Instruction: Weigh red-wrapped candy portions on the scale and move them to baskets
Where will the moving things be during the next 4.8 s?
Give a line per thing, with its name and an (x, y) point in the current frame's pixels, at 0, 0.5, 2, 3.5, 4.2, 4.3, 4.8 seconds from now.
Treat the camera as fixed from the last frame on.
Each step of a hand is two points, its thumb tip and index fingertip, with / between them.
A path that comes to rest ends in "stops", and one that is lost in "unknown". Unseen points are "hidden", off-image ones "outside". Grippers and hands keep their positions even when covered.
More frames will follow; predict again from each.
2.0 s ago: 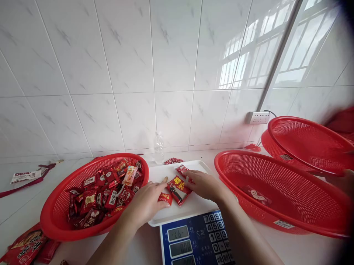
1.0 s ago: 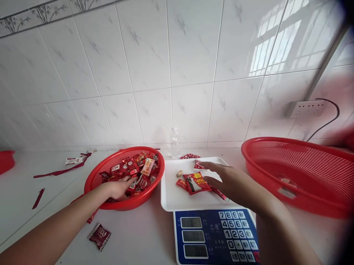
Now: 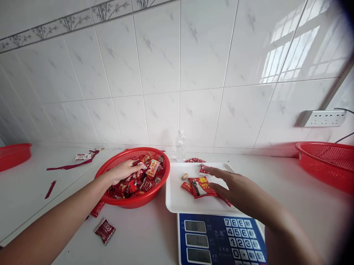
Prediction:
dark red packet with white label: hidden hidden (161, 176) (209, 202) stops
long red snack packet: (223, 198) (223, 198) (223, 198) (223, 198) (223, 192) (223, 191) (223, 186)
red candy with white print: (138, 165) (187, 166) (197, 173) stops
left hand: (147, 164)/(139, 173) (196, 171)/(196, 168) (165, 151)/(167, 152) (160, 149)/(169, 150) (154, 147)/(163, 147) (155, 147)/(164, 147) (160, 149)/(167, 148)
right hand: (210, 181)/(202, 169) (220, 168)/(212, 162) (232, 193)/(218, 176) (211, 185)/(206, 179) (204, 173)/(203, 171) (198, 180)/(198, 171) (180, 191)/(176, 182)

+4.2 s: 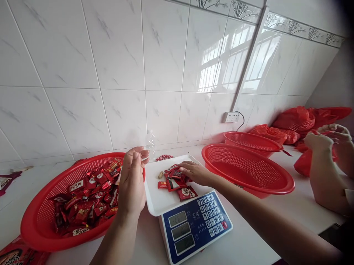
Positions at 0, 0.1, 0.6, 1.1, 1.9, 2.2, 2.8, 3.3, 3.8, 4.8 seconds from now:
red and yellow snack packet: (175, 183) (175, 183) (175, 183) (175, 183) (175, 183) (175, 183) (175, 183) (175, 183) (175, 183) (165, 182)
dark red packet with white label: (186, 193) (186, 193) (187, 192) (187, 192) (197, 175) (221, 164) hidden hidden hidden hidden
red candy with white print: (170, 172) (170, 172) (177, 168) (174, 167) (174, 167) (174, 167) (174, 167) (174, 167) (174, 167) hidden
left hand: (136, 151)/(144, 150) (138, 151)/(145, 150) (144, 153)/(149, 150) (145, 153)/(150, 151) (151, 156)/(154, 153) (149, 156)/(154, 152) stops
right hand: (179, 168)/(176, 167) (176, 176)/(173, 167) (161, 192)/(155, 184) (185, 191)/(183, 169) (200, 176)/(197, 172) (220, 165)/(221, 163) (227, 165)/(228, 156) (167, 174)/(170, 166) (185, 167)/(184, 165) (156, 192)/(153, 176)

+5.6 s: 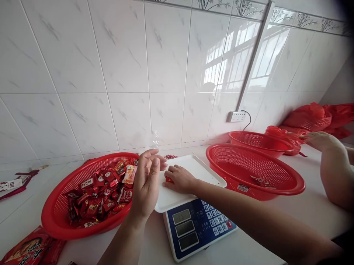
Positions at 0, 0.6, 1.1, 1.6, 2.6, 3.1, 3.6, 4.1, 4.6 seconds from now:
red and yellow snack packet: hidden hidden hidden hidden hidden hidden (157, 177) (176, 187) (179, 189)
small red and white candy: hidden hidden hidden hidden hidden (108, 194) (152, 167) (177, 165) (186, 170)
left hand: (155, 159)/(158, 153) (158, 160)/(160, 155) (178, 170)/(180, 163) (161, 185)/(162, 188) (117, 220)/(119, 214) (111, 207)/(104, 197) (156, 176)/(151, 173) (181, 168)/(180, 166) (182, 190)/(178, 179)
right hand: (163, 185)/(166, 179) (193, 159)/(195, 161) (216, 164)/(216, 164) (194, 178)/(190, 177) (195, 188)/(191, 190) (194, 188)/(189, 189) (195, 182)/(191, 183) (197, 177)/(192, 178) (194, 179)/(189, 178)

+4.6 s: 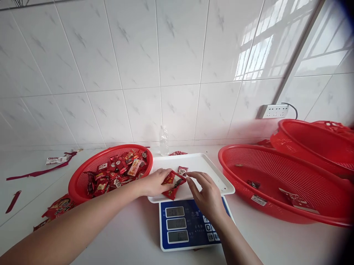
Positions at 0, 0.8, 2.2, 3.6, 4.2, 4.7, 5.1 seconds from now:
red and yellow snack packet: (173, 184) (184, 181) (184, 181) (196, 174) (197, 178) stops
left hand: (176, 186)/(177, 174) (117, 196)/(121, 191) (129, 187)/(130, 185) (187, 186)/(181, 164) (163, 150)/(162, 150) (124, 189)/(123, 183) (124, 186)/(130, 182)
right hand: (189, 177)/(185, 175) (187, 180)/(185, 176) (189, 179)/(186, 176) (193, 179)/(189, 176) (209, 168)/(207, 164) (204, 170)/(204, 164) (203, 171)/(203, 166)

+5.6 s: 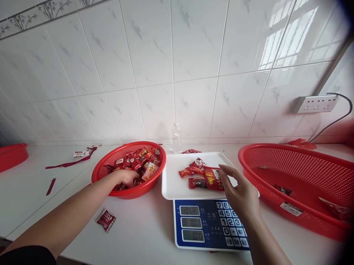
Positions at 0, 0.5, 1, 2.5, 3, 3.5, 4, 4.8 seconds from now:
red and yellow snack packet: (213, 178) (213, 178) (213, 178) (211, 172) (199, 181) (194, 181) (201, 162) (241, 177)
small orange-red candy: hidden (138, 166) (190, 162) hidden hidden (183, 179) stops
left hand: (133, 187)/(137, 183) (143, 167)/(144, 163) (190, 163)/(190, 159) (161, 186)/(164, 176) (162, 185)/(165, 177) (162, 185)/(166, 179) (160, 183)/(165, 180) (157, 183)/(162, 179)
right hand: (220, 170)/(218, 167) (218, 171)/(216, 168) (221, 170)/(216, 167) (182, 187)/(178, 181) (191, 170)/(190, 161) (195, 189)/(189, 170) (200, 165)/(202, 160) unknown

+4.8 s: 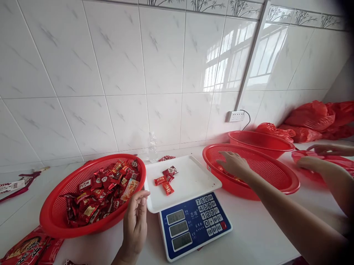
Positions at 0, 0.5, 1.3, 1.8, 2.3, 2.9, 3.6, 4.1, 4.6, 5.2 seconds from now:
red and yellow snack packet: (214, 174) (238, 178) hidden hidden hidden hidden hidden hidden hidden hidden
red candy with white label: hidden hidden hidden hidden hidden hidden (139, 173) (184, 186) stops
red candy with gold label: hidden hidden hidden hidden hidden hidden hidden (163, 171) (168, 184) (168, 184)
left hand: (144, 199)/(147, 194) (143, 199)/(148, 194) (147, 203)/(153, 198) (148, 202)/(153, 201) (102, 217)/(108, 202) (103, 224)/(113, 213) (144, 179)/(143, 173) (164, 176)/(168, 167) (155, 169)/(158, 165) (107, 223)/(107, 217)

